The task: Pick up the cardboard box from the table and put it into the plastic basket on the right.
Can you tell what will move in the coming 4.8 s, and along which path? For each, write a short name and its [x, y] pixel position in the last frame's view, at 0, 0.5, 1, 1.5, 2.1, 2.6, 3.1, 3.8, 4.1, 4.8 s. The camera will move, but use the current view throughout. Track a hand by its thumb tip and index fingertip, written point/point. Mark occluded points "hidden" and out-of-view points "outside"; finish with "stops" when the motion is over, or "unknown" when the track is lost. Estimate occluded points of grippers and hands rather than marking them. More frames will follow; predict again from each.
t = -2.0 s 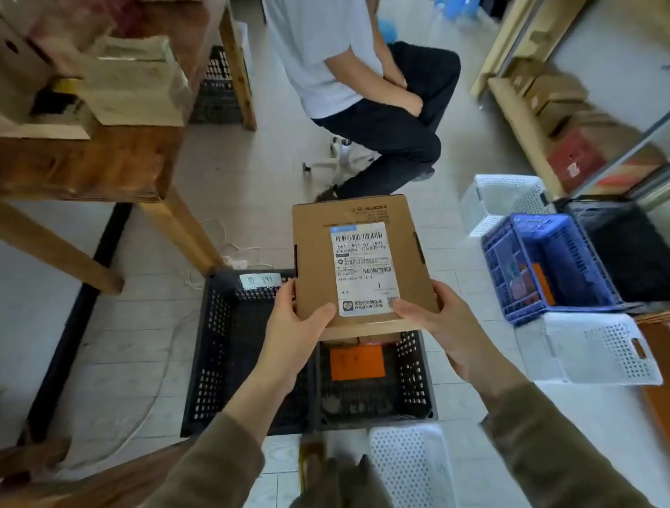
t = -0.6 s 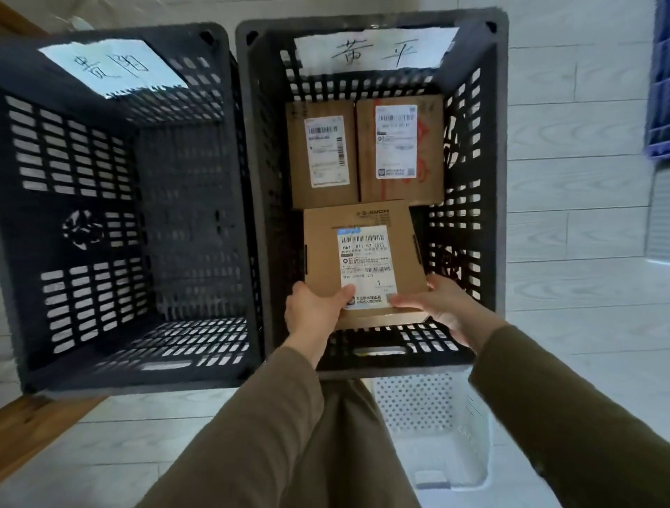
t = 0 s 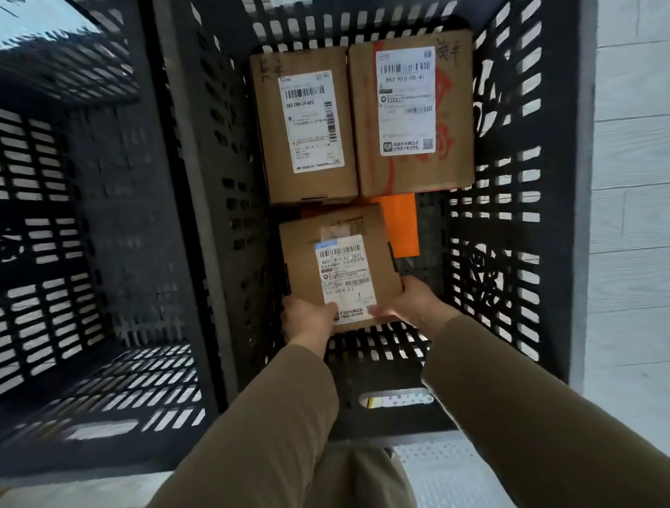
square cardboard box with blue-marked label: [339, 267] [332, 272] [329, 272] [329, 270] [335, 281] [335, 281] [335, 281] hidden hidden hidden
left hand: [331, 303]/[300, 302] [324, 298]/[307, 302] [325, 304]/[312, 309] [333, 288]/[331, 293] [129, 293]/[104, 254] unknown
right hand: [367, 317]/[386, 291] [370, 307]/[379, 291] [355, 306]/[375, 284] [376, 298]/[391, 285] [430, 266]/[445, 224] unknown

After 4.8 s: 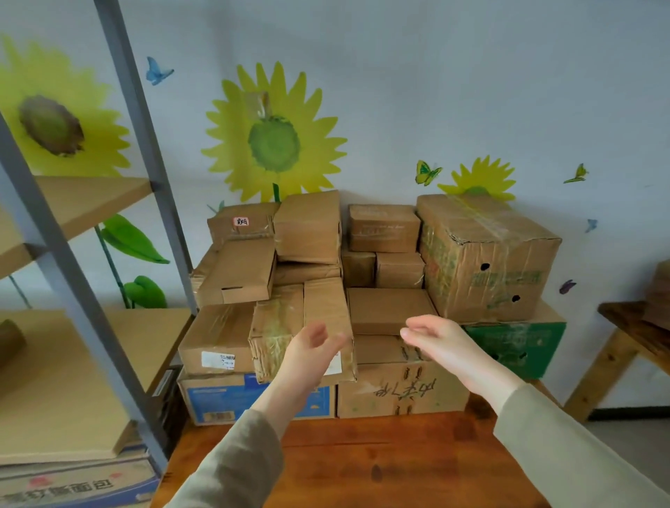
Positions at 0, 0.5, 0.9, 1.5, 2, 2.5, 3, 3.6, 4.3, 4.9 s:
flat cardboard box with handwriting: [239, 270] [239, 270] [239, 271] [239, 272] [262, 230] [318, 188] [327, 211] [314, 229] [348, 259] [564, 385]
left hand: [345, 330]/[325, 317] [292, 295]/[273, 288] [221, 274]/[199, 270] [210, 283]/[210, 289] [230, 247]/[231, 250] [304, 231]/[289, 215] [295, 233]/[290, 215] [266, 242]/[264, 228] [297, 268]/[297, 251] [516, 392]/[506, 362]
right hand: [399, 329]/[401, 316] [341, 289]/[343, 281] [277, 270]/[286, 263] [255, 273]/[261, 271] [294, 256]/[293, 231] [287, 216]/[292, 209] [332, 220]/[330, 211] [331, 231]/[330, 222] [365, 252]/[367, 241] [640, 407]/[634, 390]

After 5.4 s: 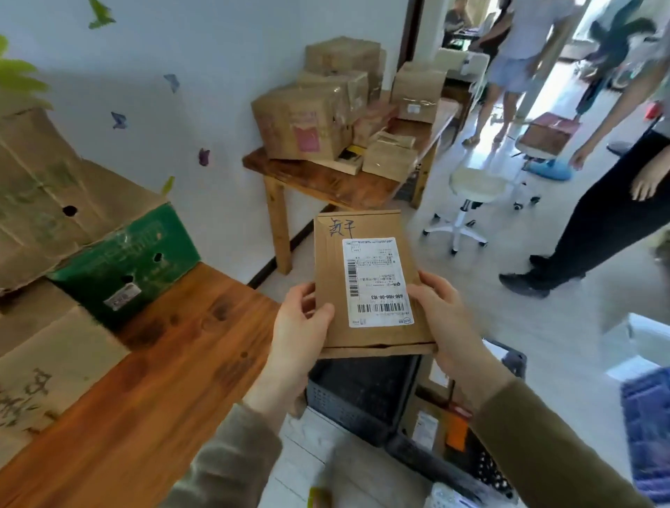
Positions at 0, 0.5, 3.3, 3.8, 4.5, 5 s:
flat cardboard box with handwriting: [370, 282] [480, 274] [444, 369] stops
left hand: [329, 297]/[318, 276] [450, 267]/[449, 256] [429, 379]/[423, 385] [444, 374]/[447, 378] [444, 317]/[437, 319] [406, 291]/[409, 296]
right hand: [403, 281]/[409, 269] [507, 278]/[511, 274] [449, 396]/[442, 394] [464, 386]/[460, 391] [487, 326]/[484, 329] [461, 288]/[460, 289]

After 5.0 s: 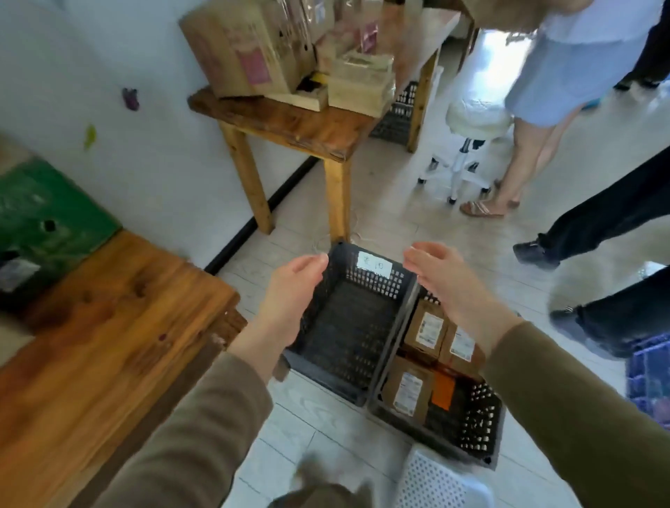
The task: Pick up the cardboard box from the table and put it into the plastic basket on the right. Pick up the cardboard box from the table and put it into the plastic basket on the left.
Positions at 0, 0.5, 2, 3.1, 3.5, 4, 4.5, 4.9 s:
left hand: [324, 256]/[330, 262] outside unknown
right hand: [401, 247]/[405, 246] [23, 218]/[70, 204] outside unknown

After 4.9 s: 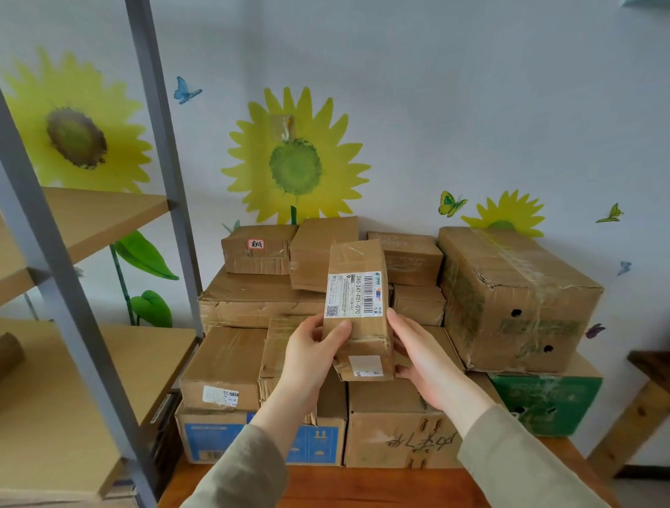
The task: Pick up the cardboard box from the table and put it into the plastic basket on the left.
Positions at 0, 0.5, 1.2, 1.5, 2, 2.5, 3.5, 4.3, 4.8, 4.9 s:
narrow taped cardboard box: [358, 309] [369, 328] [547, 468] outside outside outside outside outside stops
left hand: [349, 321]/[343, 314] [363, 335]/[347, 323] [533, 474]/[507, 446] outside outside outside outside outside outside outside
right hand: [384, 308]/[373, 309] [386, 328]/[375, 322] [571, 475]/[561, 466] outside outside outside outside outside outside outside

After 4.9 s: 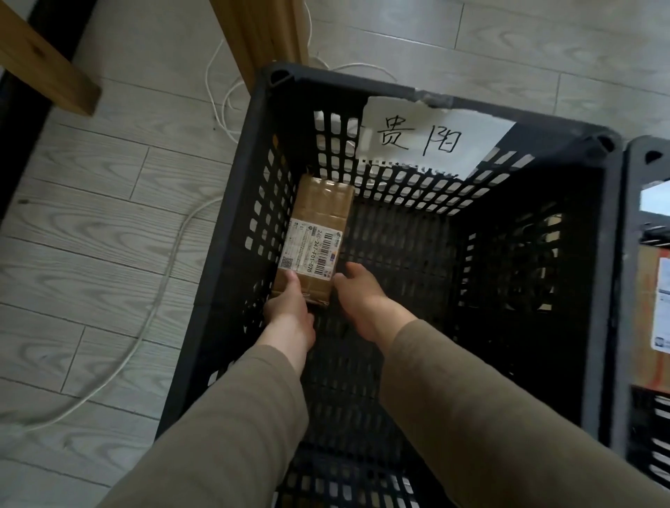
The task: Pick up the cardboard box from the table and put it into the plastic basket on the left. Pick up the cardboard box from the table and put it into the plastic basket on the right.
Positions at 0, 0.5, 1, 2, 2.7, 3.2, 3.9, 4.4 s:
narrow taped cardboard box: [313, 240] [326, 235] [326, 235] hidden hidden hidden hidden hidden
left hand: [296, 269]/[297, 288] [356, 219]/[345, 237] unknown
right hand: [336, 274]/[337, 264] [435, 229]/[420, 221] unknown

